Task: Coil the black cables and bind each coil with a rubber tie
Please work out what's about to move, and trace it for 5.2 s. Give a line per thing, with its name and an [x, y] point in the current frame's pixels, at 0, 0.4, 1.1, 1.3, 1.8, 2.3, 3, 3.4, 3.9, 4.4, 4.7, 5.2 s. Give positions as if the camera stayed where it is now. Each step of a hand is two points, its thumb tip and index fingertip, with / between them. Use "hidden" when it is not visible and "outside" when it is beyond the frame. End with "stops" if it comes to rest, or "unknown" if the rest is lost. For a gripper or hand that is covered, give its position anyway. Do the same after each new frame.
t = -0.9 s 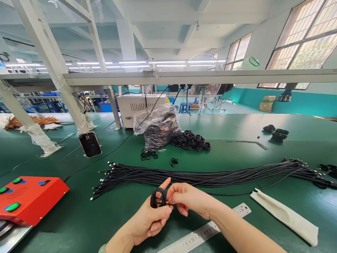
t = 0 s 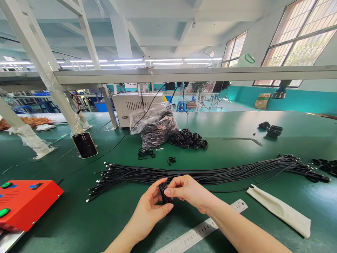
black cable: [165, 193] [164, 193] [165, 193] [165, 192] [165, 194] [165, 194] [163, 196] [162, 196] [161, 193] [161, 186] [161, 189] [163, 192]
left hand: [172, 203]/[167, 177] [171, 203]/[166, 176] [173, 204]/[166, 175] [171, 200]/[165, 173] [170, 203]/[168, 178] [171, 206]/[169, 180] [172, 211]/[165, 179] [170, 212]/[168, 181] [160, 193]/[169, 184] [167, 195]/[160, 172] [169, 198]/[162, 176] [171, 201]/[164, 179]
right hand: [164, 192]/[172, 193] [162, 189]/[171, 193] [162, 193]/[173, 198] [164, 186]/[171, 195] [165, 189]/[174, 196] [164, 192]/[176, 196] [164, 185]/[169, 194] [165, 219]/[155, 183] [160, 212]/[160, 173] [163, 214]/[162, 173] [164, 186]/[165, 188] [163, 191]/[171, 194]

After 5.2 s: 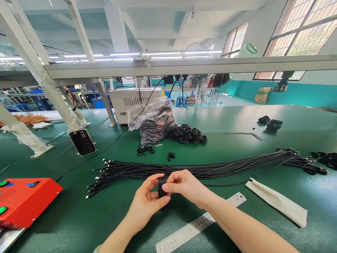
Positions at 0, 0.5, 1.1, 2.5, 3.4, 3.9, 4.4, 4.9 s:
black cable: [162, 187] [163, 188] [162, 191] [159, 194] [165, 186] [160, 190] [162, 186] [189, 132]
left hand: [170, 196]/[163, 174] [170, 198]/[163, 173] [170, 201]/[165, 176] [154, 194]/[157, 171] [169, 195]/[162, 172] [162, 190]/[161, 172] [164, 189]/[166, 179] [157, 182]/[160, 180]
right hand: [162, 186]/[170, 189] [162, 189]/[170, 191] [166, 194]/[167, 192] [168, 179]/[168, 185] [163, 185]/[168, 173] [160, 212]/[153, 173] [159, 204]/[159, 172] [183, 136]/[187, 125]

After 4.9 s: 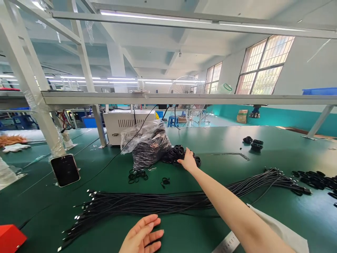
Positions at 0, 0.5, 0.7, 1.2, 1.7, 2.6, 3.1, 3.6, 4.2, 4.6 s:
black cable: hidden hidden hidden [181, 168] outside outside outside outside outside outside
left hand: [152, 217]/[155, 213] [141, 207]/[144, 200] [144, 207]/[145, 193] outside outside outside outside/[160, 247] outside outside/[139, 252] outside
right hand: [178, 158]/[181, 147] [181, 207]/[176, 209] [185, 199]/[178, 202] [196, 184]/[184, 167] outside outside outside outside outside outside

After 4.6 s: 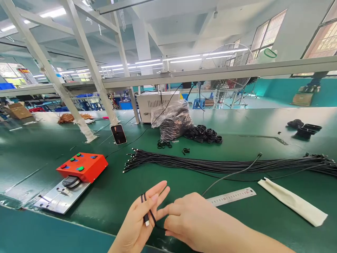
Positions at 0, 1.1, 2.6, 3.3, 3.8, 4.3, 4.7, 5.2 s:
black cable: [150, 214] [144, 215] [162, 230] [147, 225] [148, 214] [150, 236] [137, 203] [160, 213]
left hand: [155, 191]/[163, 182] [146, 192]/[155, 179] [178, 230]/[191, 225] [152, 202]/[167, 193] [152, 196]/[159, 184] [156, 206]/[170, 211] [132, 182]/[141, 170] [168, 193]/[180, 207]
right hand: [170, 229]/[177, 233] [166, 233]/[162, 233] [170, 214]/[172, 222] [166, 226]/[149, 219] [170, 237]/[175, 242] [166, 194]/[169, 196] [173, 221]/[180, 227] [172, 186]/[175, 193]

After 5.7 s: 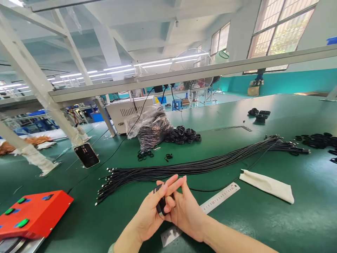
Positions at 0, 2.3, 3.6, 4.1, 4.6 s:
black cable: [161, 202] [167, 211] [168, 204] [172, 194] [168, 195]
left hand: [168, 184]/[176, 178] [166, 205]/[178, 213] [166, 202]/[177, 200] [168, 190]/[174, 190] [170, 187]/[175, 183]
right hand: [184, 175]/[156, 185] [160, 222]/[159, 208] [160, 212]/[165, 210] [169, 199]/[171, 196] [170, 204]/[169, 193]

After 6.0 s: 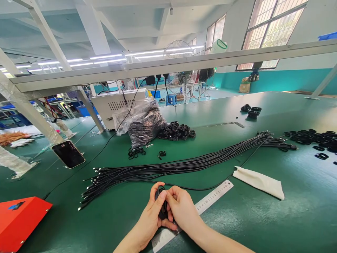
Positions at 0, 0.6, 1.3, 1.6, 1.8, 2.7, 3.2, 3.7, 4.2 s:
black cable: [162, 202] [164, 212] [173, 215] [177, 222] [175, 223] [177, 217] [177, 211] [174, 210] [171, 209]
left hand: [164, 190]/[163, 182] [173, 220]/[168, 191] [173, 216]/[178, 230] [175, 218]/[178, 241] [176, 216]/[178, 237] [171, 207]/[175, 237] [172, 211]/[169, 229] [171, 208]/[164, 202] [173, 214]/[174, 203]
right hand: [165, 190]/[166, 199] [174, 214]/[166, 203] [186, 215]/[185, 221] [185, 223]/[185, 232] [180, 217]/[187, 237] [184, 204]/[197, 226] [179, 197]/[189, 217] [177, 201]/[188, 217] [176, 204]/[186, 217]

